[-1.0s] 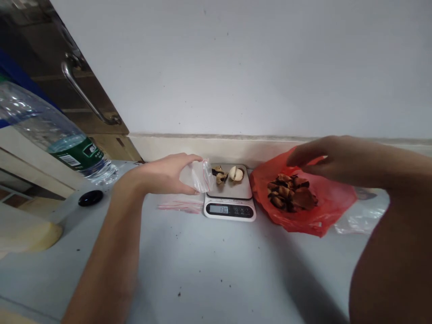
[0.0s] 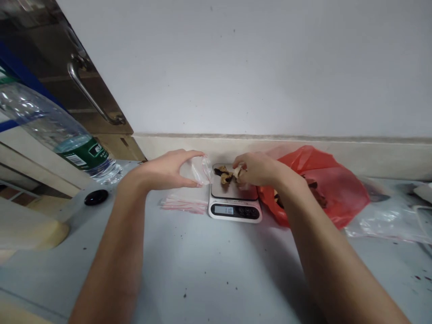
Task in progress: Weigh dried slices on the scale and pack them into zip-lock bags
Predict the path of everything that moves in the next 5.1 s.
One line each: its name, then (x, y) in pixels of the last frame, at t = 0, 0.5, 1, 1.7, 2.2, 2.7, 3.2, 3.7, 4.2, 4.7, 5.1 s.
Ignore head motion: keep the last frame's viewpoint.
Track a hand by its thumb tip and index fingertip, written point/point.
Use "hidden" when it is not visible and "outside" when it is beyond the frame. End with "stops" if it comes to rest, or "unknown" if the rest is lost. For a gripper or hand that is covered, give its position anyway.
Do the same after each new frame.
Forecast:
clear zip-lock bag: (196, 170) (197, 169) (201, 176) (207, 168) (208, 176) (208, 173) (208, 179) (223, 182) (248, 174) (240, 162) (240, 169)
pale dried slice: (238, 174) (189, 173) (198, 183) (202, 187) (207, 192) (199, 188) (201, 195) (236, 204) (271, 195) (249, 182) hidden
bunch of brown dried slices: (224, 176) (222, 176) (226, 171) (220, 163) (222, 157) (222, 157) (226, 172) (222, 171) (239, 191) (229, 176) (233, 182)
left hand: (202, 184)/(201, 156) (202, 182)/(200, 156) (205, 191)/(208, 164) (224, 181)/(223, 148) (232, 179)/(238, 151) (224, 182)/(236, 148) (228, 196)/(240, 145) (220, 166)/(220, 155) (224, 158)/(215, 146) (235, 141)/(217, 144) (245, 150)/(239, 154)
right hand: (246, 183)/(232, 173) (221, 174)/(216, 161) (236, 175)/(225, 175) (226, 160)/(218, 149) (236, 169)/(232, 167) (242, 152)/(241, 163) (234, 180)/(211, 181) (228, 155)/(236, 162) (256, 151)/(282, 155) (255, 159)/(277, 146) (233, 151)/(244, 160)

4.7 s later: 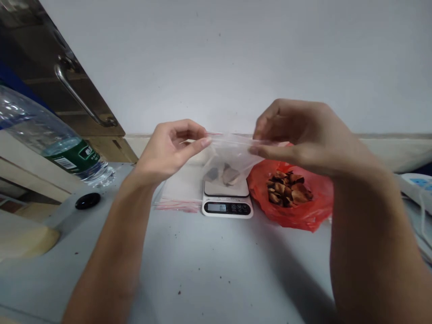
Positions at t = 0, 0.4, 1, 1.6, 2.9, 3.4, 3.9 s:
clear zip-lock bag: (229, 160) (230, 167) (218, 158) (269, 154) (366, 184) stops
bunch of brown dried slices: (219, 174) (223, 180) (211, 171) (240, 179) (352, 169) stops
left hand: (222, 140)/(207, 144) (232, 148)/(227, 153) (211, 138)/(194, 144) (275, 146)/(258, 131) (270, 191)/(260, 189) (262, 194)/(253, 194) (259, 192)/(253, 194)
right hand: (240, 157)/(260, 144) (220, 149)/(232, 158) (241, 148)/(254, 154) (254, 154)/(297, 166) (276, 201)/(272, 180) (286, 201)/(275, 189) (290, 189)/(292, 194)

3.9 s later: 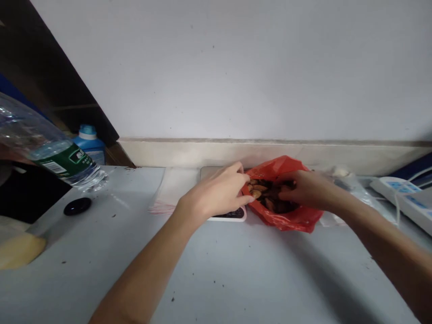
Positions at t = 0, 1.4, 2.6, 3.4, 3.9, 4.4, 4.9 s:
clear zip-lock bag: hidden (171, 197) (174, 194) (179, 176) (206, 166) (199, 154) (208, 161)
left hand: (252, 196)/(246, 198) (180, 208)/(188, 189) (171, 190)/(179, 190) (178, 169)/(187, 164) (185, 163)/(191, 158) (197, 147)/(190, 140) (225, 191)/(220, 130)
right hand: (281, 192)/(283, 198) (227, 183)/(217, 170) (232, 173)/(221, 173) unknown

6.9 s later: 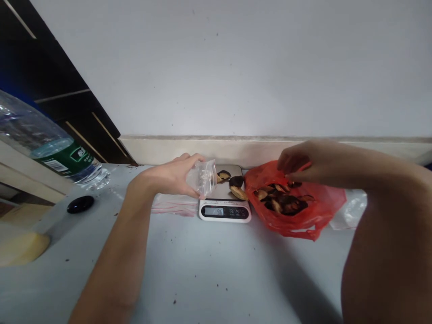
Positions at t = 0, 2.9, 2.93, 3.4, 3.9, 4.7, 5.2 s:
clear zip-lock bag: (202, 178) (209, 183) (209, 183) (201, 178) (202, 177) (206, 171) (200, 178)
handful of dark dried slices: (233, 184) (233, 184) (233, 184) (233, 184) (233, 184) (233, 184) (222, 176)
left hand: (205, 199)/(204, 164) (213, 203)/(213, 176) (213, 203)/(213, 175) (205, 197)/(203, 170) (209, 200)/(205, 163) (212, 190)/(209, 158) (205, 196)/(198, 164)

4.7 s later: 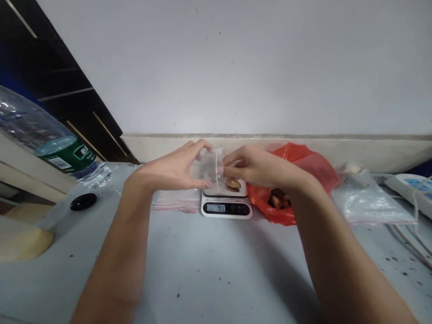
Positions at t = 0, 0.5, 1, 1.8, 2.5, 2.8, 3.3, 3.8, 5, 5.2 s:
clear zip-lock bag: (208, 167) (202, 174) (206, 179) (202, 176) (197, 168) (198, 169) (196, 170) (196, 172) (202, 172) (204, 174)
handful of dark dried slices: (232, 183) (224, 173) (228, 174) (221, 160) (180, 187) (180, 188) (175, 189) (173, 191) (181, 191) (182, 193)
left hand: (214, 186)/(211, 155) (207, 192)/(200, 162) (211, 197)/(205, 166) (222, 186)/(211, 162) (208, 181)/(203, 156) (210, 183)/(205, 157) (206, 184)/(200, 160) (205, 187)/(199, 167) (213, 188)/(204, 160) (214, 190)/(207, 163)

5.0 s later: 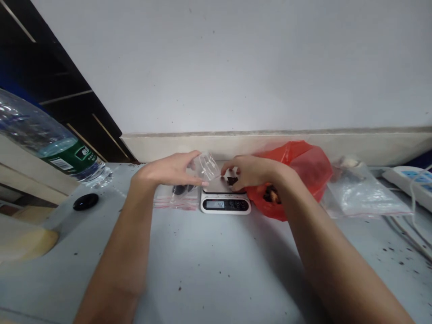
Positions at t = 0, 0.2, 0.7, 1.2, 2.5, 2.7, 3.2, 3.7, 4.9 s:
clear zip-lock bag: (200, 170) (203, 172) (207, 168) (225, 167) (227, 164) (226, 164) (228, 163) (399, 116) (383, 167)
handful of dark dried slices: (180, 189) (182, 190) (193, 188) (230, 186) (227, 180) (225, 178) (209, 173) (342, 130) (369, 150)
left hand: (212, 185)/(203, 158) (213, 187)/(206, 161) (219, 178)/(214, 151) (210, 154)/(209, 155) (213, 144)/(205, 162) (213, 145)/(206, 161) (233, 142)/(227, 149) (313, 189)/(307, 196) (268, 194)/(267, 204)
right hand: (237, 186)/(222, 178) (239, 186)/(227, 184) (223, 152)/(211, 154) (228, 146)/(243, 147) (239, 143)/(249, 151) (245, 144)/(254, 148) (239, 174)/(233, 155) (398, 120)/(372, 97) (271, 200)/(264, 181)

